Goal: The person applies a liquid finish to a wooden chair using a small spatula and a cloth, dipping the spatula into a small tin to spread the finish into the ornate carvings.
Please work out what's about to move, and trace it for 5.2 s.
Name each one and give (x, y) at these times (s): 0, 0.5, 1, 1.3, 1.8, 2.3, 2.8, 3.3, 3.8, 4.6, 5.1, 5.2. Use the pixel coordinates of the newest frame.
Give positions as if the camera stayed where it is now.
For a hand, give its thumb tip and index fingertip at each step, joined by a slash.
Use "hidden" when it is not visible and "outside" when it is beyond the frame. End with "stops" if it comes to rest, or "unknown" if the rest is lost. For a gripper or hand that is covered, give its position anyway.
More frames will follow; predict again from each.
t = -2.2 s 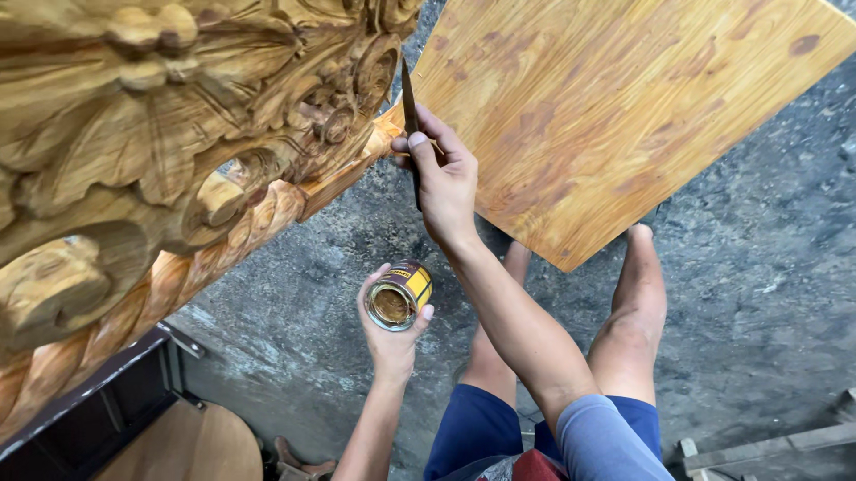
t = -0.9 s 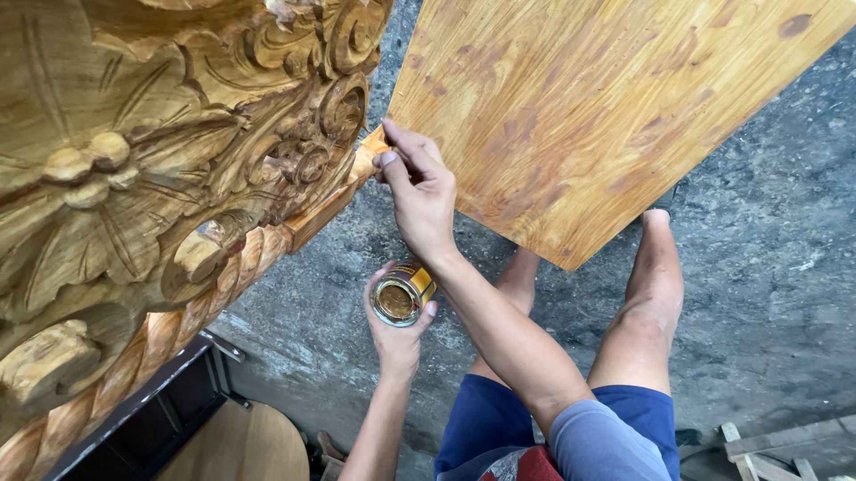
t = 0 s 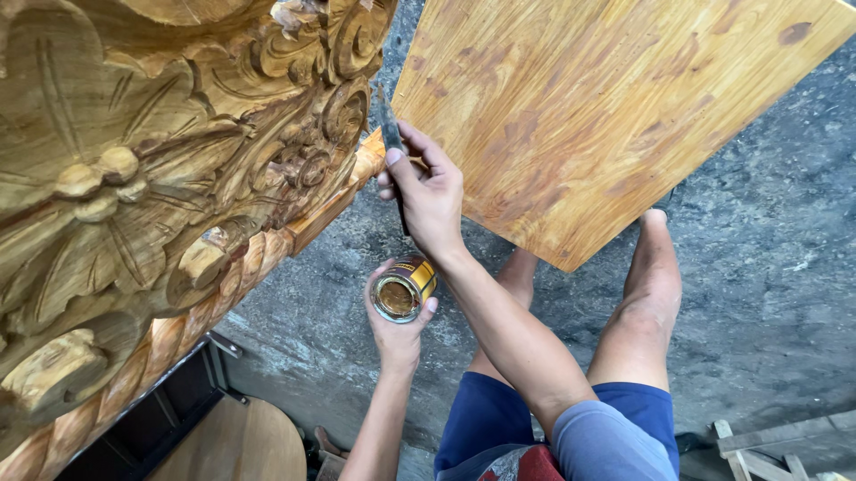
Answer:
small yellow and brown tin: (401, 291) (430, 224) (531, 233) (543, 252) (415, 319) (403, 290) (402, 289) (398, 288) (398, 286) (405, 278) stops
small metal spatula: (393, 150) (497, 239) (617, 266) (665, 303) (419, 160) (395, 145) (390, 152) (380, 150) (381, 150) (392, 128) (399, 132) (388, 135)
left hand: (438, 302)/(384, 267) (470, 237)/(397, 201) (582, 239)/(499, 203) (600, 266)/(506, 229) (456, 324)/(391, 295) (439, 303)/(380, 270) (440, 298)/(384, 265) (435, 297)/(380, 266) (434, 295)/(379, 265) (443, 288)/(386, 256) stops
right hand: (392, 155)/(396, 124) (506, 253)/(495, 224) (620, 289)/(600, 251) (684, 320)/(674, 288) (426, 177)/(419, 152) (399, 161)/(394, 136) (395, 174)/(391, 149) (379, 172)/(376, 148) (380, 170)/(376, 145) (397, 144)/(395, 116) (397, 154)/(395, 123) (393, 155)/(393, 124)

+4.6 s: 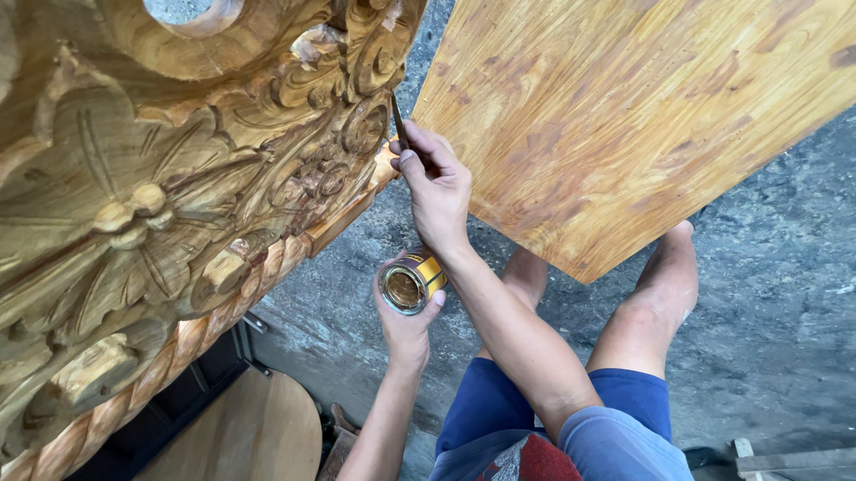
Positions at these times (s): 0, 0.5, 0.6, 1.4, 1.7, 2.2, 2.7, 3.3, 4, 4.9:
small yellow and brown tin: (409, 282) (411, 279) (413, 278) (416, 277) (415, 278) (413, 278) (423, 256) (424, 242) (429, 254) (448, 232)
small metal spatula: (403, 136) (408, 140) (397, 143) (409, 96) (412, 98) (415, 122) (467, 104) (467, 41) (465, 50) (561, 132)
left hand: (445, 295)/(393, 259) (446, 292)/(393, 255) (447, 292)/(395, 254) (451, 293)/(397, 256) (450, 293)/(395, 255) (449, 294)/(394, 256) (460, 274)/(399, 229) (468, 266)/(402, 213) (472, 277)/(406, 224) (494, 252)/(420, 196)
right hand: (406, 152)/(406, 123) (405, 162)/(405, 131) (402, 164)/(402, 133) (434, 117)/(414, 97) (437, 123)/(418, 104) (424, 140)/(415, 116) (484, 123)/(483, 94) (470, 62)/(427, 35) (470, 74)/(424, 30) (588, 161)/(556, 122)

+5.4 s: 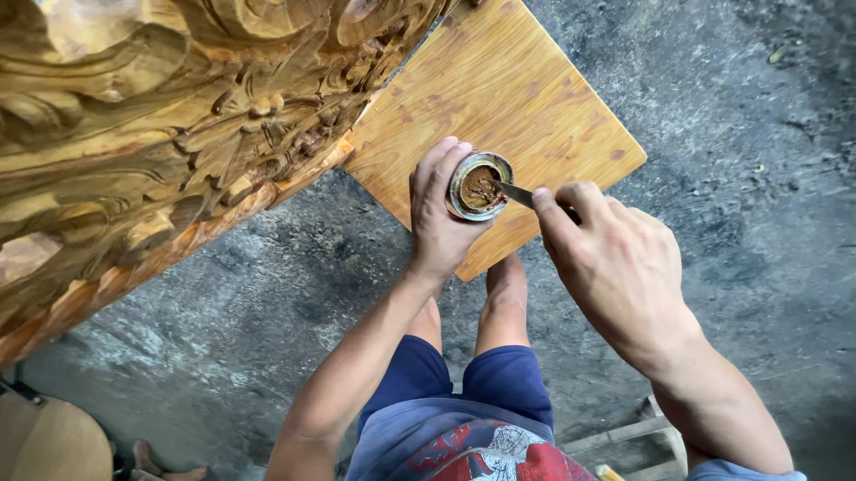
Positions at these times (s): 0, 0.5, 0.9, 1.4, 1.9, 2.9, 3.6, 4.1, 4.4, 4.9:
small yellow and brown tin: (479, 186) (461, 184) (416, 212) (402, 222) (402, 219) (404, 225) (408, 227) (407, 234) (403, 234) (417, 216)
small metal spatula: (532, 200) (556, 185) (475, 5) (469, 5) outside outside outside outside outside (515, 193)
left hand: (501, 206)/(463, 145) (488, 204)/(440, 146) (446, 229)/(390, 182) (432, 238)/(378, 191) (429, 235)/(380, 188) (431, 245)/(384, 195) (436, 248)/(387, 197) (433, 251)/(386, 203) (433, 249)/(384, 201) (446, 230)/(392, 177)
right hand: (551, 230)/(541, 197) (555, 206)/(549, 172) (509, 42)/(487, 8) (481, 39)/(475, 14) (470, 21)/(470, 14) (477, 14)/(468, 2) (484, 34)/(477, 24) (471, 2)/outside (475, 3)/outside (532, 205)/(523, 176)

